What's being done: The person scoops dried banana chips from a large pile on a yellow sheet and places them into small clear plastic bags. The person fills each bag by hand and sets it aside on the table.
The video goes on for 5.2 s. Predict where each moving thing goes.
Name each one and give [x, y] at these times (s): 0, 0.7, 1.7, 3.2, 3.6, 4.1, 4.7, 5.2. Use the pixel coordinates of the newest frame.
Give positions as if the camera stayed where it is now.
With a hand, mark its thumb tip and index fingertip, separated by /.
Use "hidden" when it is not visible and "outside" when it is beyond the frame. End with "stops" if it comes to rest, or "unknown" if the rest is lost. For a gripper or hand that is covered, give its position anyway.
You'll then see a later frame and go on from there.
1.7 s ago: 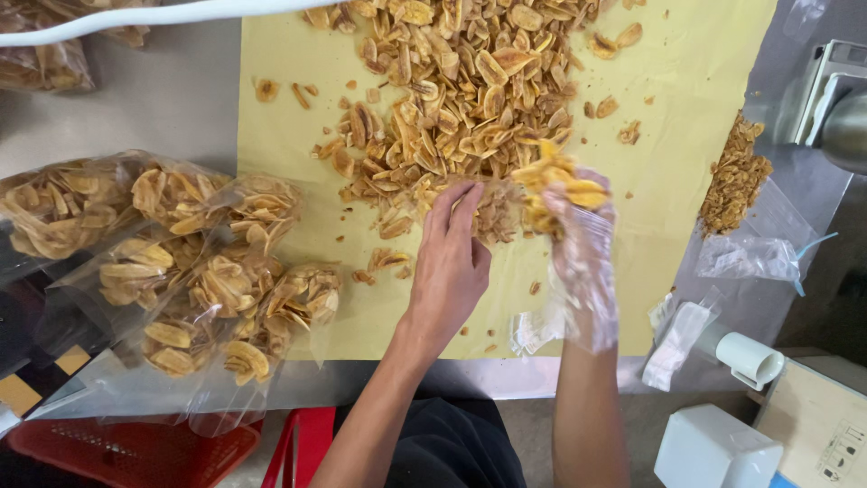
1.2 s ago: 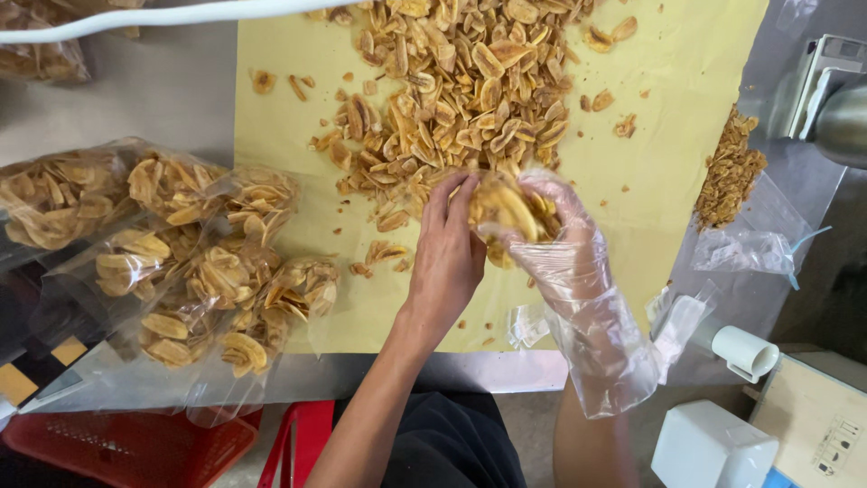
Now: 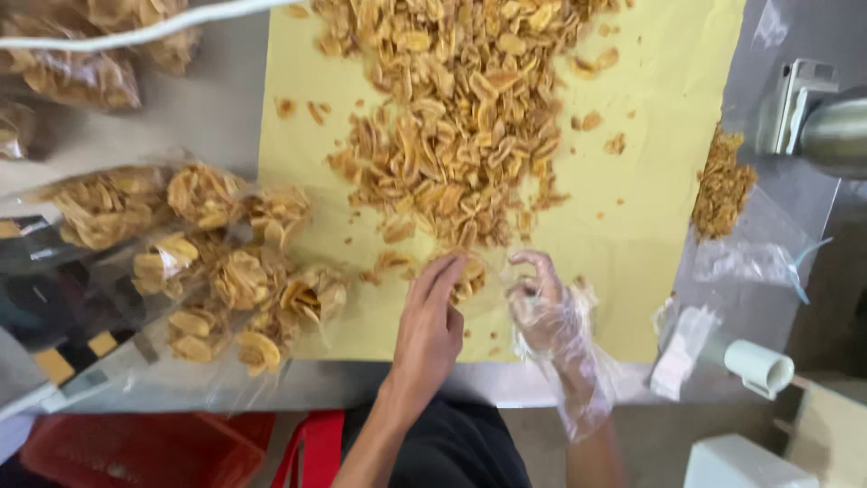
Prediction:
small clear plastic bag: [467, 278] [489, 275] [496, 356] [369, 373] [373, 367] stops
small clear plastic bag: [556, 315] [556, 315] [556, 315] [556, 315] [556, 315] [560, 305] [571, 303] [660, 381]
left hand: [444, 292]/[456, 242] [468, 295]/[479, 245] [464, 381]/[480, 346] [371, 378]/[339, 355] [371, 389]/[363, 350] [530, 313]/[519, 280] [534, 304]/[533, 298] [626, 371]/[620, 365]
right hand: [514, 271]/[521, 243] [517, 214]/[537, 199] [513, 356]/[525, 341] [574, 333]/[579, 327] [586, 357]/[590, 353] [593, 351]/[595, 345] [589, 338]/[592, 330] [625, 371]/[615, 370]

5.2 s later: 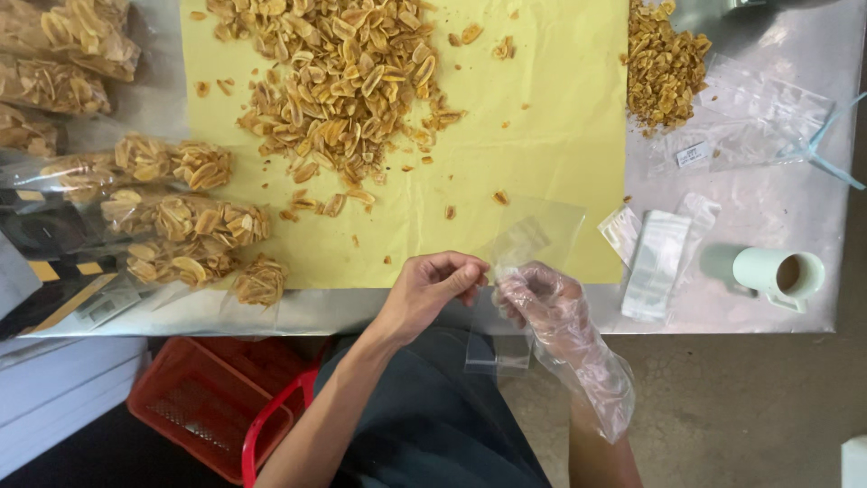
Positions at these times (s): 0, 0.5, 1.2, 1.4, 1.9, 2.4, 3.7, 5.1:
small clear plastic bag: [519, 278] [524, 291] [511, 315] [506, 288] [524, 283] [501, 253] [539, 193] [393, 334]
left hand: [473, 268]/[487, 271] [484, 286]/[492, 288] [493, 270]/[491, 265] [491, 260]/[480, 253] [499, 282]/[505, 266] [468, 255]/[483, 221] [541, 317]/[572, 290] [418, 361]/[414, 353]
right hand: [511, 285]/[506, 288] [512, 297]/[511, 301] [493, 331]/[506, 329] [501, 292]/[520, 263] [530, 279]/[533, 272] [522, 258]/[523, 251] [554, 230]/[559, 202] [270, 101]/[248, 77]

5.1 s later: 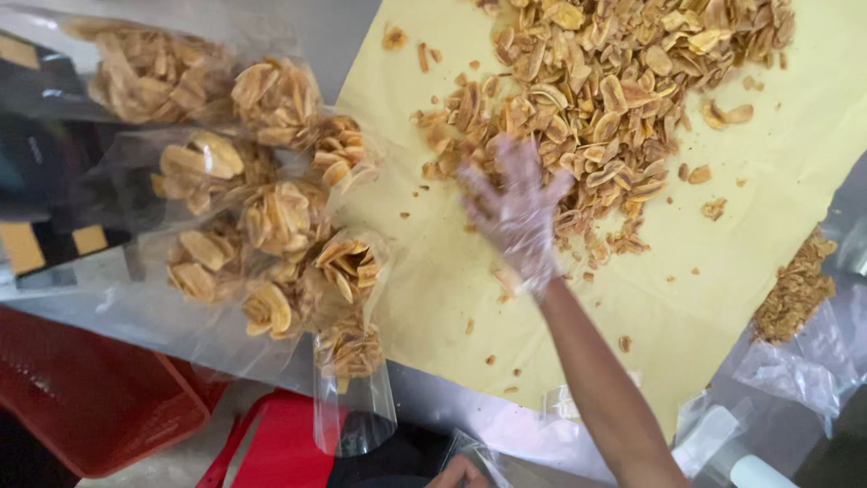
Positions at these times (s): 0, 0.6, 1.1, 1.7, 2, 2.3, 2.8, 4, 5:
small clear plastic bag: [474, 458] [549, 254] [615, 261] [621, 260] [560, 245] [595, 250] [620, 254] [616, 246] [618, 238]
left hand: outside [507, 333]/[536, 275] [578, 299]/[600, 228] [592, 290]/[618, 217] [570, 303]/[583, 226] [583, 289]/[602, 215] [621, 293]/[643, 222] [596, 282]/[619, 211] [619, 282]/[634, 213]
right hand: [545, 212]/[511, 144] [557, 211]/[566, 190] [729, 265]/[778, 262] [660, 305]/[704, 256] [542, 286]/[625, 257] [550, 239]/[599, 207] [695, 270]/[723, 263] [611, 189]/[665, 161] [727, 257]/[768, 269]

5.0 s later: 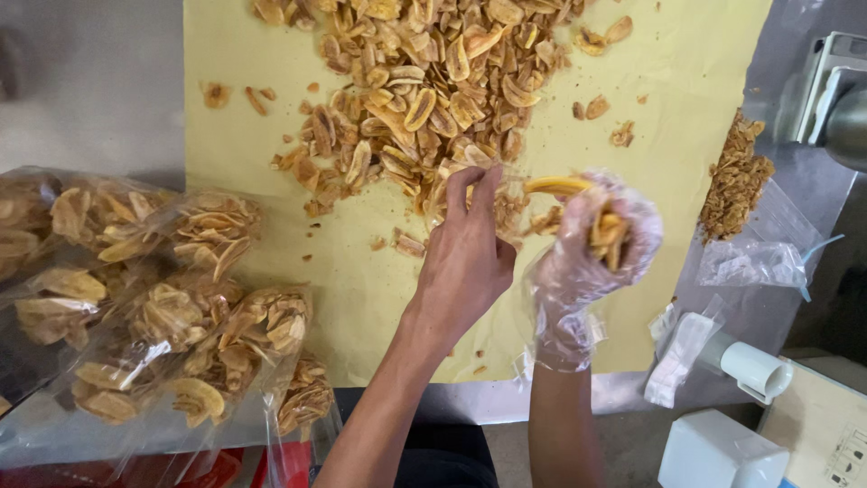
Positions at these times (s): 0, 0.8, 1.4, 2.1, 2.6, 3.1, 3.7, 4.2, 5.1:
small clear plastic bag: [484, 201] [470, 204] [486, 211] [502, 242] [532, 407] [527, 379] [518, 393] [412, 408] [430, 421]
small clear plastic bag: [531, 361] [531, 361] [531, 361] [531, 361] [531, 361] [531, 361] [531, 361] [531, 361] [590, 354]
handful of banana chips: hidden hidden [578, 242] [547, 238] hidden hidden hidden hidden hidden
left hand: [496, 245]/[491, 169] [455, 242]/[453, 171] [478, 253]/[476, 180] [480, 268]/[481, 198] [473, 382]/[494, 333] [486, 373]/[511, 334] [486, 368]/[501, 337] [369, 399]/[360, 356] [486, 333]/[484, 303]
right hand: [585, 194]/[624, 196] [466, 235]/[499, 200] [577, 221]/[586, 216] [564, 221]/[584, 203] [540, 391]/[562, 367] [521, 354]/[534, 356] [535, 367]/[539, 366] [582, 374]/[582, 364] [586, 405]/[586, 402]

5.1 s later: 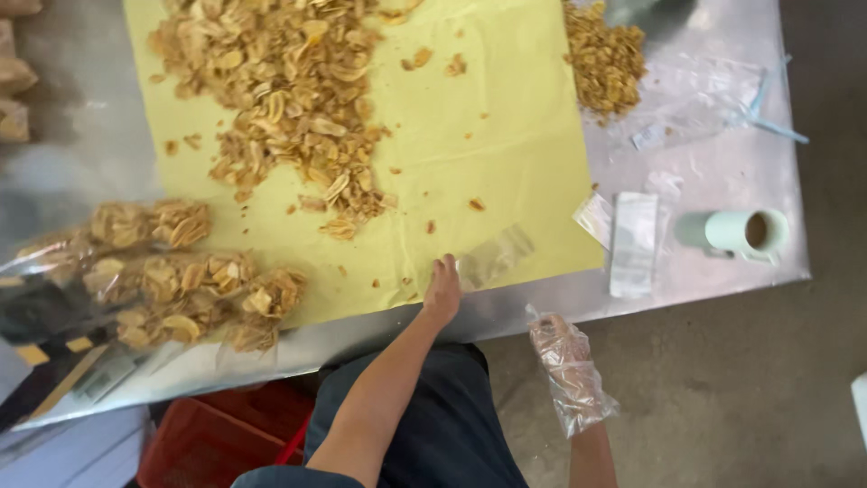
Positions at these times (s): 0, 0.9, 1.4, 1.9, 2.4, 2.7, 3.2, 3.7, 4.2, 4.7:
small clear plastic bag: [490, 258] [458, 252] [534, 266] [519, 276] [520, 285] [517, 302] [505, 298] [514, 275] [483, 241] [499, 182]
left hand: [460, 288]/[445, 260] [444, 280]/[457, 268] [464, 283]/[478, 279] [473, 295]/[483, 291] [481, 298]/[484, 288] [498, 331]/[495, 330] [472, 262]/[455, 261] [503, 309]/[495, 282] [468, 274]/[471, 221] [517, 283]/[524, 248]
right hand: [530, 317]/[540, 318] [545, 244]/[532, 241] [528, 282]/[528, 279] [519, 297]/[520, 293] [521, 307]/[521, 300] [525, 309]/[516, 310] [504, 302]/[517, 271] [527, 288]/[522, 282] [520, 292]/[515, 263] [532, 270]/[516, 240]

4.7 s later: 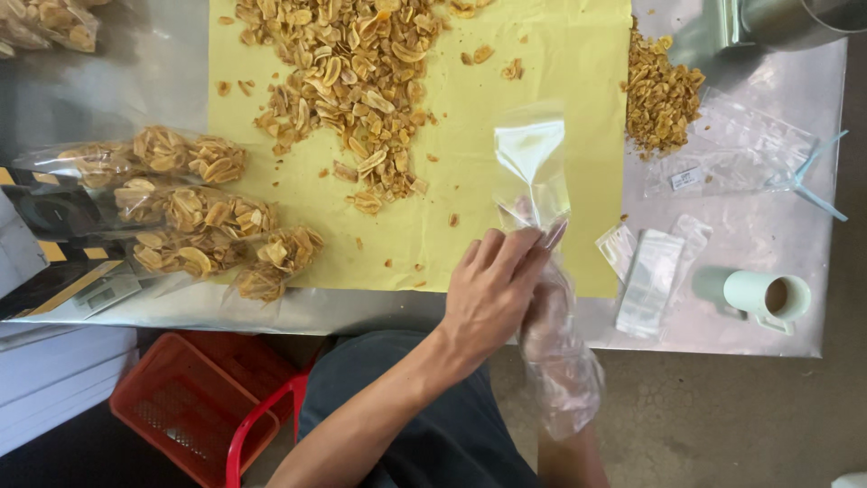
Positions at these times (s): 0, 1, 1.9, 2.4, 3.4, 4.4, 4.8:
small clear plastic bag: [534, 176] [564, 197] [396, 288] [388, 325] [315, 83] [305, 80] [302, 84]
left hand: [529, 278]/[545, 242] [559, 311]/[600, 291] [356, 309]/[370, 284] [352, 353]/[361, 325] [327, 113]/[315, 61] [305, 120]/[282, 69] [306, 122]/[285, 70]
right hand: [546, 271]/[537, 241] [553, 234]/[587, 185] [441, 298]/[446, 270] [359, 181]/[356, 138] [398, 40]/[417, 22] [379, 103]/[418, 41] [386, 107]/[384, 49]

